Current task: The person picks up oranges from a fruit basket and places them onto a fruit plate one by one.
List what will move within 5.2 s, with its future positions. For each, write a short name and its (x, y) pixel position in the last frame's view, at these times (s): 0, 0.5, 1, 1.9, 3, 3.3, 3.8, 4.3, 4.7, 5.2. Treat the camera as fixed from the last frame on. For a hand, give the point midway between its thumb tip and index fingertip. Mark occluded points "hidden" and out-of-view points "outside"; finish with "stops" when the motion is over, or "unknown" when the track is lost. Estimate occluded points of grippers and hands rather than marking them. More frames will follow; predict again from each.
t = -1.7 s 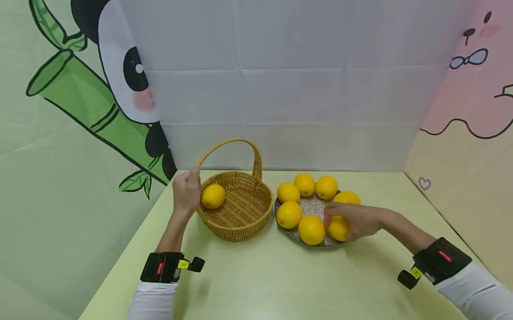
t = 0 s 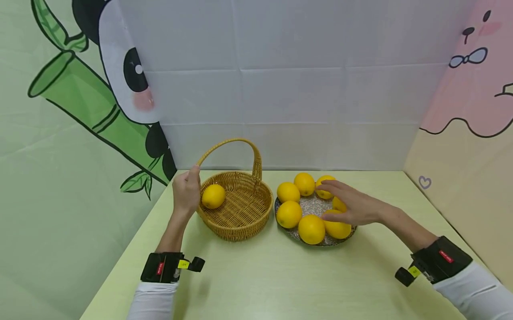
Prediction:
yellow-orange citrus fruit: (213, 196) (213, 196) (213, 196) (213, 196) (213, 195) (213, 197) (215, 202) (221, 195) (235, 189) (272, 186)
right hand: (312, 202) (305, 198) (282, 197) (229, 197) (203, 196) (203, 200) (204, 204) (211, 198) (225, 193) (259, 189)

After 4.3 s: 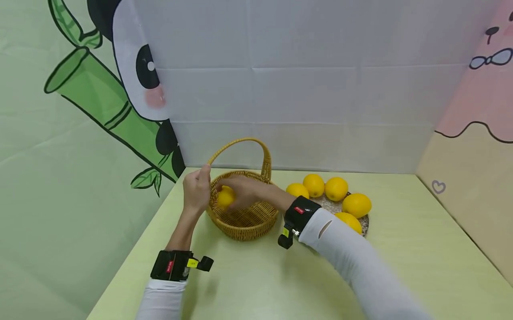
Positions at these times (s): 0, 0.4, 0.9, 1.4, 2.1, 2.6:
yellow-orange citrus fruit: (226, 196) (241, 192) (278, 191) (318, 193) (324, 205) (323, 207)
right hand: (216, 199) (230, 195) (264, 193) (302, 194) (307, 202) (307, 202)

